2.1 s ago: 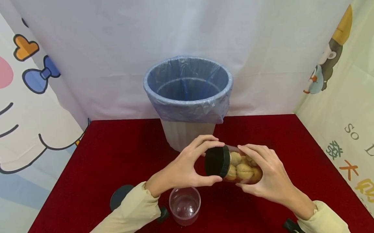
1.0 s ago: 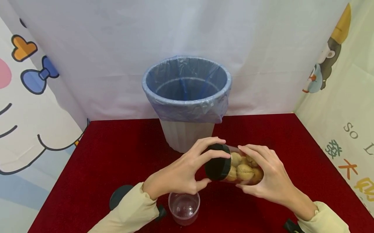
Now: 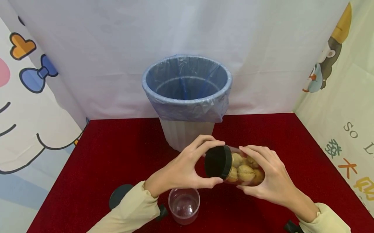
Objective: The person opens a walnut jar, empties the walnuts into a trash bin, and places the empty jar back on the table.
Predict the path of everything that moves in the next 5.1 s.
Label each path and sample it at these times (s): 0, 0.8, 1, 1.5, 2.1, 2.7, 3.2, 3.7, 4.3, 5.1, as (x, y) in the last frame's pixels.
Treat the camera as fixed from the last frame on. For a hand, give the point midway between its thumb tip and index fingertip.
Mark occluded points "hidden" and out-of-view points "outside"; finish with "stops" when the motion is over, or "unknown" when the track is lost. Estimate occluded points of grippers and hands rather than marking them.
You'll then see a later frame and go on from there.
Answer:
black round jar lid: (218, 162) (218, 161) (218, 161) (217, 161) (216, 161) (213, 160) (209, 160) (205, 161) (198, 159) (186, 161)
left hand: (219, 160) (216, 166) (216, 166) (216, 165) (217, 161) (213, 159) (211, 159) (209, 160) (202, 159) (191, 160)

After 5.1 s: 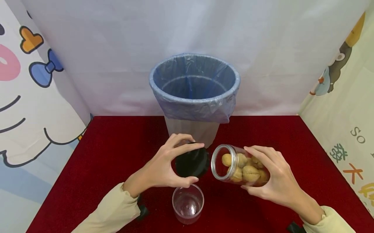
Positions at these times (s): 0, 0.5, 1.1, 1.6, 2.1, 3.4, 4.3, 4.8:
black round jar lid: (192, 161) (184, 163) (174, 163) (165, 165) (157, 166) (144, 167) (137, 165) (134, 165)
left hand: (197, 160) (190, 161) (180, 161) (172, 161) (165, 163) (153, 162) (145, 161) (142, 162)

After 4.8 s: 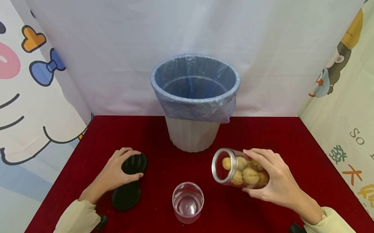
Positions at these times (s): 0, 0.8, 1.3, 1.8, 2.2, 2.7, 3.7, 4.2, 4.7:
clear plastic jar: (241, 169) (241, 170) (242, 170) (243, 170) (244, 168) (248, 164) (256, 143) (261, 130) (265, 115)
bunch of walnuts: (245, 172) (247, 173) (247, 173) (248, 173) (249, 172) (252, 168) (259, 148) (264, 136) (270, 122)
left hand: (143, 161) (143, 164) (143, 162) (144, 163) (145, 163) (142, 157) (140, 133) (139, 122) (141, 109)
right hand: (239, 167) (240, 168) (240, 169) (241, 169) (242, 167) (244, 164) (250, 147) (256, 135) (263, 122)

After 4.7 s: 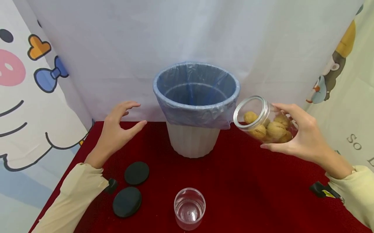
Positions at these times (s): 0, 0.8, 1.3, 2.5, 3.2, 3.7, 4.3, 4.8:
clear plastic jar: (265, 120) (265, 101) (263, 89) (254, 78) (252, 79) (251, 78) (248, 75) (244, 75)
bunch of walnuts: (269, 127) (271, 107) (269, 96) (258, 82) (253, 82) (252, 81) (249, 77) (244, 77)
left hand: (144, 115) (159, 106) (168, 107) (168, 104) stops
right hand: (262, 127) (263, 108) (262, 97) (252, 83) (248, 82) (248, 80) (247, 75) (244, 74)

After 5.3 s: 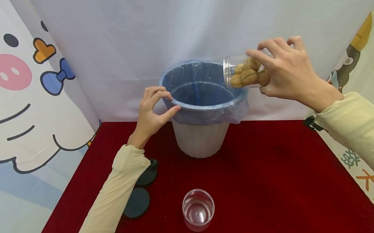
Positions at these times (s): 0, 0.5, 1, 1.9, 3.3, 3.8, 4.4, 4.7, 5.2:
clear plastic jar: (250, 71) (245, 72) (240, 75) (238, 73) (238, 76) (239, 75) (239, 75) stops
bunch of walnuts: (250, 74) (246, 75) (240, 77) (238, 75) (237, 79) (234, 78) (235, 82) stops
right hand: (251, 69) (247, 70) (241, 70) (240, 70) (241, 71) stops

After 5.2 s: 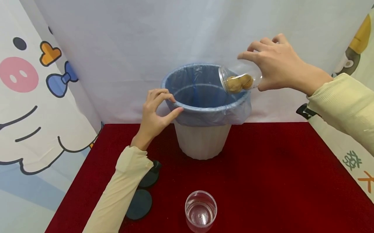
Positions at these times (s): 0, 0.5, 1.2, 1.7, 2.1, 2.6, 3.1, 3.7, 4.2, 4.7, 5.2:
clear plastic jar: (242, 75) (241, 76) (239, 77) (239, 77) (238, 77) (230, 82) (230, 83) (234, 76) (228, 83) (226, 83) (236, 77)
bunch of walnuts: (239, 83) (237, 82) (232, 87) hidden hidden hidden hidden hidden hidden hidden hidden
right hand: (245, 71) (242, 73) (239, 73) (240, 71) (240, 70) (226, 79) (227, 80) (231, 71) (221, 80) (223, 80) (241, 71)

